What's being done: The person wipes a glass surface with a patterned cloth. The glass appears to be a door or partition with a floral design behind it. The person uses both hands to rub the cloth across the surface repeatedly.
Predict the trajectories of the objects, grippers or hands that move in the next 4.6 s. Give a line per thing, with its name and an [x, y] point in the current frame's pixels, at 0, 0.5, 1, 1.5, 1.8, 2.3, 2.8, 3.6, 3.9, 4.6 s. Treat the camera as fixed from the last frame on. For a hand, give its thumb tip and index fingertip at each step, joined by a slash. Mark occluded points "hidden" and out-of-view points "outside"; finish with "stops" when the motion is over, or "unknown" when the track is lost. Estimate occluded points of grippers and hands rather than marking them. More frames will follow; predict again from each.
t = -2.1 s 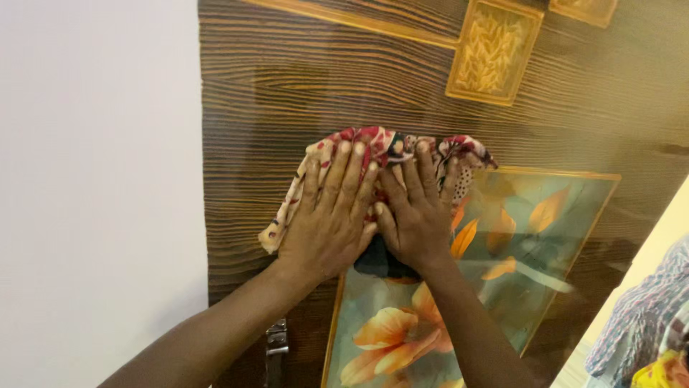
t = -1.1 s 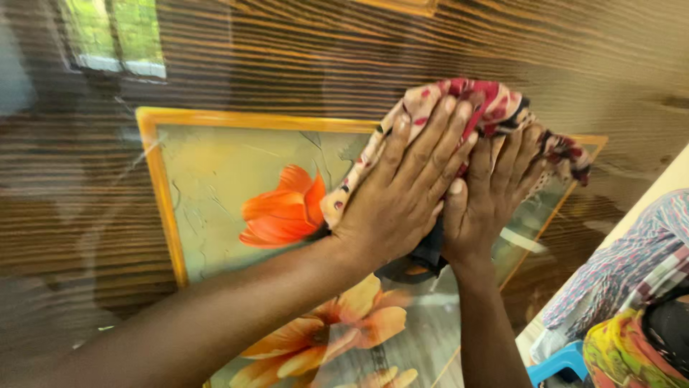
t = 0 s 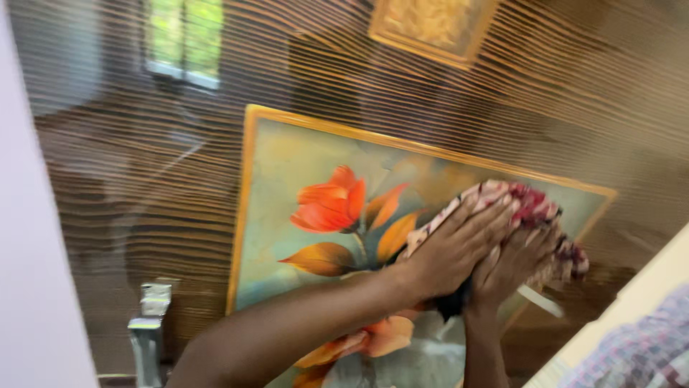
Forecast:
floral patterned cloth: [504, 232] [308, 274] [191, 56] outside [163, 5] [217, 94] outside [548, 130] [461, 226] [215, 316]
left hand: [485, 253]/[509, 213] [285, 308]/[299, 266] [168, 87]/[161, 2] outside [144, 48]/outside [218, 136]/[208, 73] outside [533, 149]/[570, 104] [441, 247]/[461, 207] [202, 336]/[198, 302]
right hand: [495, 241]/[537, 218] [298, 289]/[325, 256] [182, 66]/[204, 15] outside [157, 26]/outside [219, 119]/[224, 69] outside [535, 151]/[573, 129] [456, 239]/[492, 219] [212, 333]/[221, 305]

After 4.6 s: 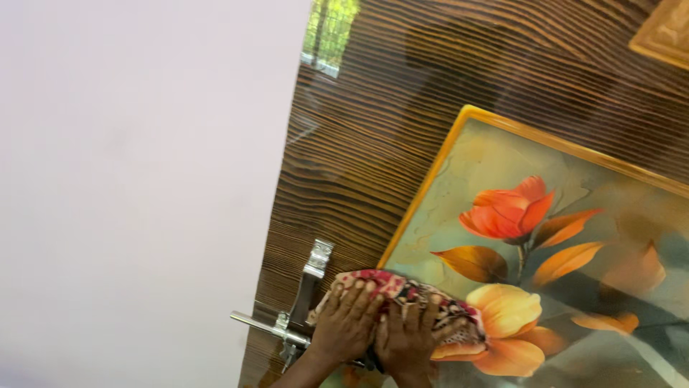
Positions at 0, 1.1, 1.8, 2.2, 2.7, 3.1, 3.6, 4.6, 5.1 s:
floral patterned cloth: [390, 307] [523, 118] outside outside outside outside hidden outside outside
left hand: [376, 318]/[379, 291] [510, 166]/[523, 72] outside [504, 21]/outside [647, 36]/outside outside unknown
right hand: [386, 320]/[396, 300] [527, 134]/[547, 83] outside outside outside outside unknown

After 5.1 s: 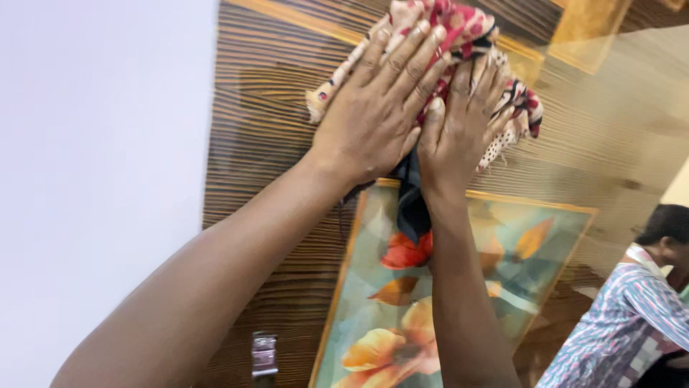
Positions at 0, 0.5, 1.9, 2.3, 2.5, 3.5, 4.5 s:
floral patterned cloth: [441, 81] [322, 106] [391, 176] [493, 76] [495, 116] outside outside
left hand: [426, 124]/[441, 50] [317, 129]/[308, 63] [393, 212]/[386, 142] [506, 86]/[522, 7] [506, 127]/[521, 61] outside outside
right hand: [435, 100]/[468, 59] [326, 102]/[343, 58] [397, 196]/[408, 148] [504, 65]/[532, 15] [512, 105]/[543, 69] outside/[455, 387] outside

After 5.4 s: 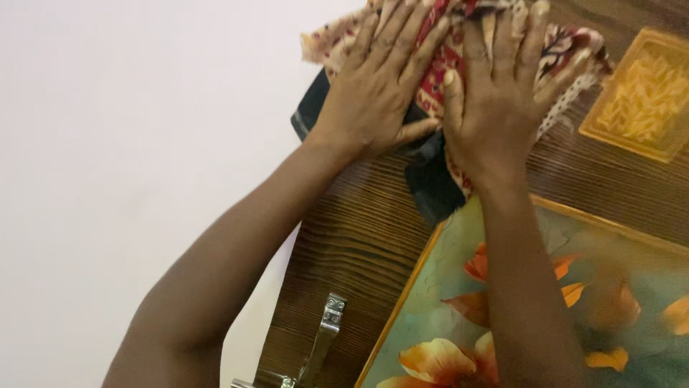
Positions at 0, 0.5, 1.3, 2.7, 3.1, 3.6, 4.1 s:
floral patterned cloth: [436, 75] [447, 111] [429, 290] outside outside outside [642, 156]
left hand: [450, 119]/[440, 23] [453, 144]/[448, 66] [430, 336]/[437, 265] outside outside outside [618, 229]/[687, 121]
right hand: [452, 71]/[473, 25] [482, 105]/[490, 66] [432, 303]/[450, 264] outside outside outside [646, 189]/outside

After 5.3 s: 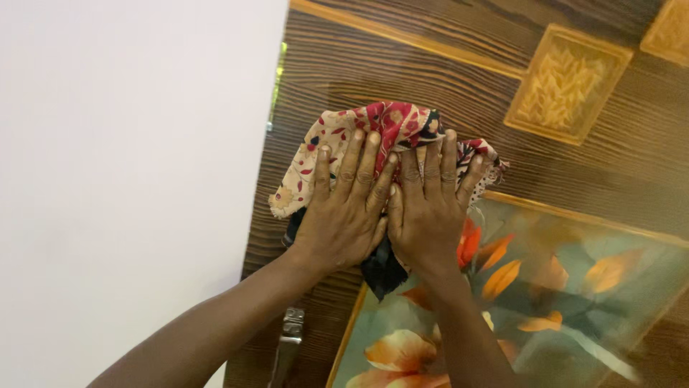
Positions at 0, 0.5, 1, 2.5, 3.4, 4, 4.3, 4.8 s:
floral patterned cloth: [388, 170] [488, 187] [597, 235] [412, 276] [318, 195] outside [590, 5] outside
left hand: [390, 210]/[390, 150] [482, 228]/[495, 173] [590, 278]/[612, 222] [394, 330]/[422, 259] [317, 238]/[309, 181] [521, 14]/outside [579, 63]/outside [656, 211]/outside
right hand: [393, 185]/[406, 146] [495, 206]/[520, 165] [606, 255]/[648, 221] [398, 295]/[446, 263] [321, 214]/[334, 175] outside [593, 29]/outside [686, 186]/outside

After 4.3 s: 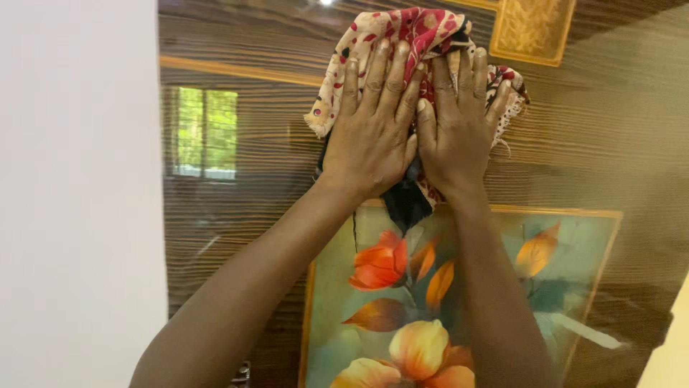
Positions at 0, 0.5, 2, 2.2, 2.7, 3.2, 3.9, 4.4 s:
floral patterned cloth: [415, 86] [525, 184] [259, 142] [238, 174] [243, 293] [319, 285] [530, 281] outside
left hand: [420, 126]/[416, 65] [510, 221]/[520, 167] [256, 178]/[235, 115] [242, 224]/[217, 168] [247, 340]/[232, 283] [328, 334]/[312, 267] [525, 317]/[535, 268] outside
right hand: [423, 101]/[440, 57] [525, 198]/[552, 162] [264, 150]/[284, 101] [248, 190]/[266, 142] [249, 313]/[262, 270] [325, 311]/[329, 262] [534, 302]/[570, 262] outside

